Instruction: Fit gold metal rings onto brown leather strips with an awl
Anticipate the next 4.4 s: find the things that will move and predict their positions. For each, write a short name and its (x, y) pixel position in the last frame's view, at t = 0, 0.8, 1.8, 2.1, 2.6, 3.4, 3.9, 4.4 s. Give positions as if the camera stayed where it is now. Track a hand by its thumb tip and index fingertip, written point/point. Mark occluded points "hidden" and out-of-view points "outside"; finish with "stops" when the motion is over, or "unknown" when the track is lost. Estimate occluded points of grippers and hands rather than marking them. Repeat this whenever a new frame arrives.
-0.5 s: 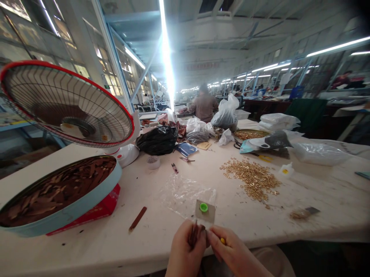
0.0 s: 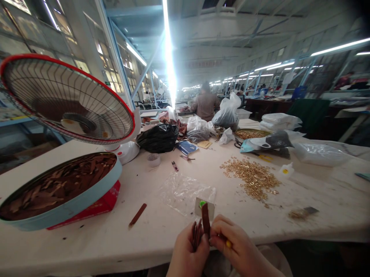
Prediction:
yellow-handled awl: (228, 243) (226, 237) (218, 196) (219, 195) (226, 197) (227, 231) (213, 235) (198, 223)
bunch of brown leather strips: (197, 235) (199, 235) (178, 209) (178, 209) (184, 210) (194, 227) (187, 233) (174, 230)
brown leather strip: (206, 220) (217, 219) (189, 200) (189, 199) (196, 198) (215, 215) (205, 222) (189, 212)
left hand: (208, 234)/(208, 240) (209, 233)/(210, 237) (187, 207)/(185, 211) (187, 207)/(184, 211) (194, 206)/(191, 211) (207, 228)/(203, 230) (197, 236)/(193, 238) (187, 228)/(181, 234)
right hand: (210, 236)/(213, 246) (210, 227)/(205, 225) (215, 187)/(213, 198) (216, 187)/(214, 198) (228, 185)/(223, 198) (212, 223)/(207, 226) (196, 234)/(195, 236) (184, 226)/(185, 230)

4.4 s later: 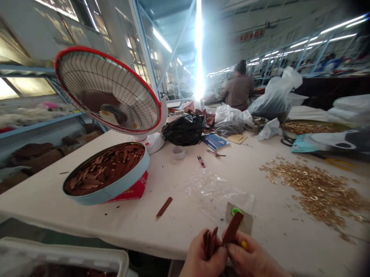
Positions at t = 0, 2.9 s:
yellow-handled awl: (243, 244) (333, 276)
bunch of brown leather strips: (210, 243) (237, 248)
brown leather strip: (232, 229) (166, 215)
left hand: (229, 249)/(219, 252) outside/(249, 255)
right hand: (224, 243)/(223, 245) (310, 268)/(310, 270)

